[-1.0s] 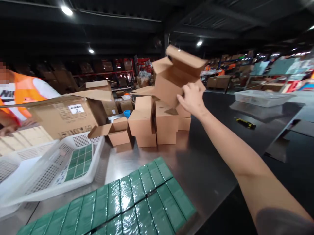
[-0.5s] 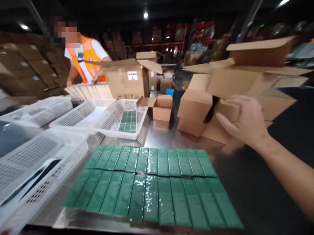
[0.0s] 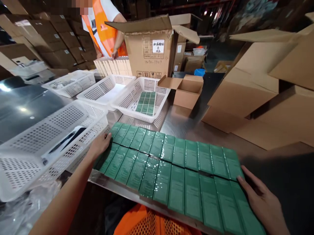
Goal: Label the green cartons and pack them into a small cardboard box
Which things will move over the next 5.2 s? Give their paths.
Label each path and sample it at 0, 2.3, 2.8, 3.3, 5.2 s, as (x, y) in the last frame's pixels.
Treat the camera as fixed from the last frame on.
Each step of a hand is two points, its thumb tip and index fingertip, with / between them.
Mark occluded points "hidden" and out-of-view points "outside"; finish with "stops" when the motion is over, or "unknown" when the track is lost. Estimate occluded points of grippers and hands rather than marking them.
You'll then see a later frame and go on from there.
sheet of green labels: (146, 102) hidden (140, 83) (116, 205) (130, 159)
right hand: (242, 178)/(243, 166) (243, 179)/(238, 170) (243, 180)/(239, 171) outside/(148, 174) (162, 187)/(168, 198)

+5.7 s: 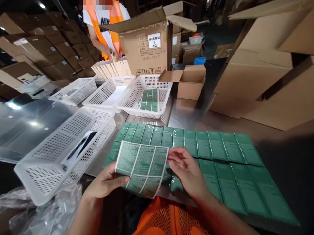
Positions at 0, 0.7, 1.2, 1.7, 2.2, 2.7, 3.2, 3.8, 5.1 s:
sheet of green labels: (141, 167) (154, 174) (152, 174) (150, 174) (150, 178) (145, 180) (157, 226) (161, 231) (160, 191)
green label sticker: hidden hidden hidden hidden hidden (164, 211) (184, 178) (177, 177) (178, 177)
left hand: (128, 178)/(132, 171) (141, 164)/(140, 162) (137, 170)/(135, 165) (137, 171)/(135, 167) (135, 168)/(132, 161) (135, 156)/(133, 151) (170, 179)/(171, 182) (172, 183)/(167, 194) (154, 154)/(152, 158)
right hand: (170, 160)/(171, 153) (175, 161)/(182, 156) (170, 166)/(172, 160) (171, 162)/(172, 167) (167, 170)/(168, 170) (179, 221)/(174, 224) (189, 165)/(190, 168) (180, 163)/(181, 167) (173, 188)/(171, 167)

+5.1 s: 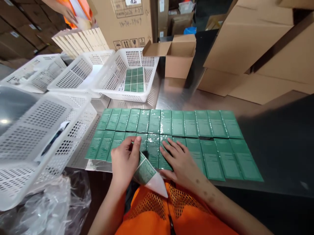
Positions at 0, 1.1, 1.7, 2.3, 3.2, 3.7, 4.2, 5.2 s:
sheet of green labels: (147, 174) (148, 162) (151, 158) (162, 162) (164, 160) (159, 161) (154, 158) (151, 165)
green label sticker: (166, 157) hidden hidden (167, 150) stops
green label sticker: hidden hidden (150, 194) (167, 121) (166, 125) stops
left hand: (139, 138)/(139, 143) (131, 133)/(136, 135) (130, 124)/(132, 126) (162, 129)/(159, 136) (163, 129)/(161, 136) (151, 130)/(149, 139) (149, 133)/(147, 126) (143, 137)/(146, 147)
right hand: (161, 167)/(159, 149) (157, 157)/(158, 145) (168, 204)/(163, 206) (170, 114)/(171, 114) (168, 117)/(170, 109) (163, 112)/(167, 106) (165, 143)/(165, 134) (164, 144)/(153, 140)

